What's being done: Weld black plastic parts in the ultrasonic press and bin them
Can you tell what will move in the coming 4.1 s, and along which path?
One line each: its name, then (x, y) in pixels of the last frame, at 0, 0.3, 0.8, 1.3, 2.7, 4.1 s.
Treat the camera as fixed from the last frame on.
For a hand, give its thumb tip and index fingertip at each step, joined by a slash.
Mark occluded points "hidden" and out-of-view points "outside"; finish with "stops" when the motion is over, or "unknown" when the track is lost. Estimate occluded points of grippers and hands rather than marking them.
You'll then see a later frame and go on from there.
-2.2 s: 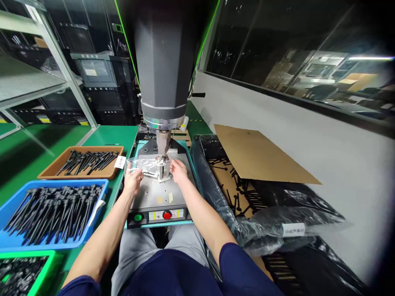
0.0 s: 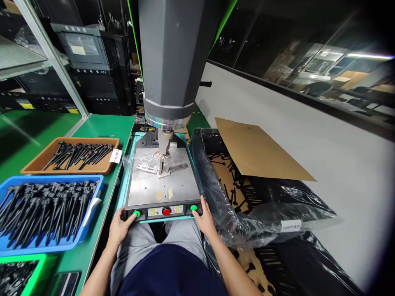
clear plastic film: (146, 161) (146, 161) (146, 161) (142, 165) (142, 162) (152, 166)
black plastic stem: (162, 164) (162, 164) (162, 164) (162, 164) (162, 163) (152, 194)
left hand: (135, 213)/(128, 207) (136, 200)/(133, 196) (152, 166)/(154, 166) (152, 161)/(148, 161) (156, 159)/(152, 157) (151, 203)/(152, 200)
right hand: (195, 210)/(201, 195) (194, 210)/(201, 195) (194, 197)/(194, 192) (155, 179)/(155, 176) (163, 154)/(165, 153) (148, 201)/(150, 198)

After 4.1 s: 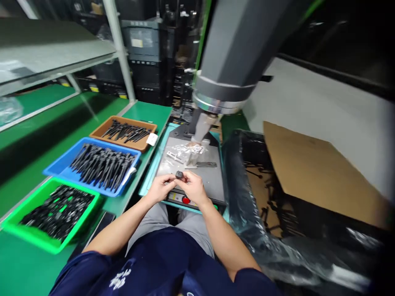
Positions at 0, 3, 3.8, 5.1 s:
black plastic stem: hidden (228, 244) (190, 196) (195, 167)
small black plastic cap: hidden (162, 168) (185, 187) hidden
left hand: (177, 183)/(178, 181) (161, 172)/(164, 166) (184, 192)/(187, 183) (181, 155)/(179, 155)
right hand: (176, 180)/(177, 179) (220, 229)/(219, 242) (192, 200)/(189, 203) (195, 156)/(197, 154)

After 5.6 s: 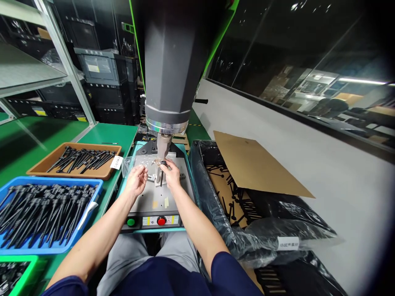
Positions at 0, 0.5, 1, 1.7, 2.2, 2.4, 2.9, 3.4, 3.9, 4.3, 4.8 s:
right hand: (161, 165)/(163, 160) (161, 161)/(161, 158) (162, 161)/(164, 157) (168, 162)/(169, 162) (169, 160)/(170, 160) (170, 159)/(170, 159) (169, 161)/(169, 163) (174, 167)/(169, 171) (186, 201)/(186, 197) (191, 219)/(197, 207) (190, 218)/(197, 206)

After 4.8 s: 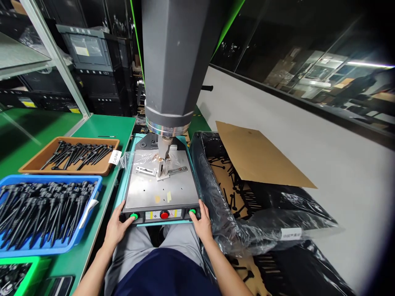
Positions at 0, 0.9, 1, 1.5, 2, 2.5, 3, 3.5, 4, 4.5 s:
clear plastic film: (146, 160) (146, 160) (146, 162) (146, 161) (145, 154) (144, 154) (153, 167) stops
black plastic stem: (161, 168) (161, 168) (161, 168) (161, 168) (162, 166) (162, 163) (163, 190) (163, 191) (162, 197) (157, 197)
left hand: (132, 215)/(125, 200) (145, 167)/(147, 163) (143, 165)/(145, 162) (140, 162)/(142, 158) (137, 151)/(146, 147) (138, 152)/(145, 148) (147, 175)/(150, 171) (148, 182)/(147, 175) (163, 204)/(162, 191) (156, 206)/(155, 191)
right hand: (193, 211)/(200, 199) (194, 213)/(199, 201) (194, 213)/(199, 201) (180, 196)/(175, 191) (163, 158)/(164, 151) (162, 156)/(163, 155) (168, 182)/(170, 184) (165, 196)/(164, 197) (164, 197)/(161, 195) (158, 198)/(156, 196)

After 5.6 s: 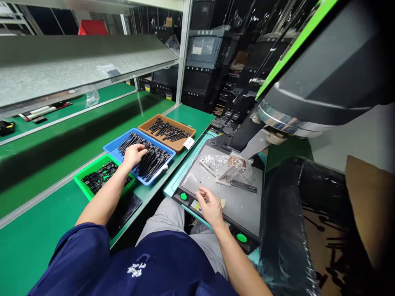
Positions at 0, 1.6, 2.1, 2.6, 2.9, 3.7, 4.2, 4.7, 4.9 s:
black plastic stem: hidden hidden outside (223, 218) (220, 212) (216, 213) (219, 225) (243, 197) (244, 190)
small black plastic cap: hidden hidden (197, 185) (219, 191) (217, 195) (215, 196) hidden hidden hidden

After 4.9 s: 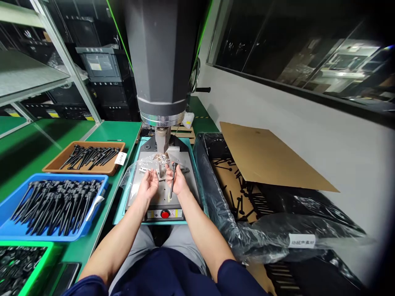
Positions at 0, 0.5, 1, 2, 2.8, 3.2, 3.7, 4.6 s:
black plastic stem: (173, 180) (178, 177) (175, 181) hidden (162, 166) stops
left hand: (148, 170)/(150, 171) (141, 176)/(139, 176) (152, 171)/(158, 171) (157, 170)/(155, 171) (152, 165)/(149, 166) (152, 165)/(149, 166) (154, 166)/(151, 167) (157, 167)/(154, 168)
right hand: (177, 162)/(173, 164) (183, 160)/(181, 161) (180, 165)/(177, 164) unknown

